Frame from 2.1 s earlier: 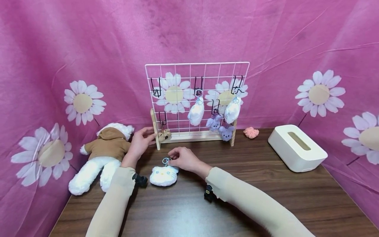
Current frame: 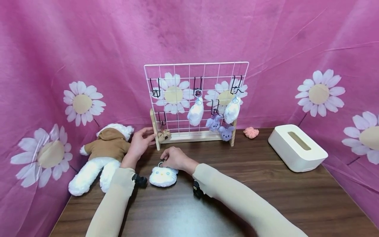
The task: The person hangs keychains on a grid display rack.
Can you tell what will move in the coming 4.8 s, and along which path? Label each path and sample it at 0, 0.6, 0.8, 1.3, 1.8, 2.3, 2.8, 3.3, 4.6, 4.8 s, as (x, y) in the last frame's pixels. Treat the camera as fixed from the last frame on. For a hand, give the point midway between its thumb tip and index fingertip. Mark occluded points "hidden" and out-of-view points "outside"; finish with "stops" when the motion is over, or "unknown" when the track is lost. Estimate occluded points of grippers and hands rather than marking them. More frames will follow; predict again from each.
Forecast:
white plush cat keychain: (163, 176) (163, 177) (163, 176) (163, 176) (162, 176) (161, 171) (160, 160) (160, 151) (158, 122) (158, 118)
right hand: (164, 164) (163, 165) (163, 163) (163, 160) (162, 157) (160, 153) (158, 147) (157, 135) (155, 100) (156, 97)

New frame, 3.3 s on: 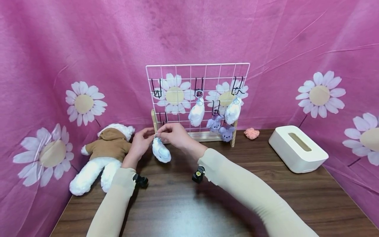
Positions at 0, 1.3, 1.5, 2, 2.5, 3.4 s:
white plush cat keychain: (161, 151) (160, 122) (160, 118) (161, 116) (160, 113) (160, 113)
right hand: (159, 135) (156, 101) (157, 97) (160, 95) (161, 92) (163, 91)

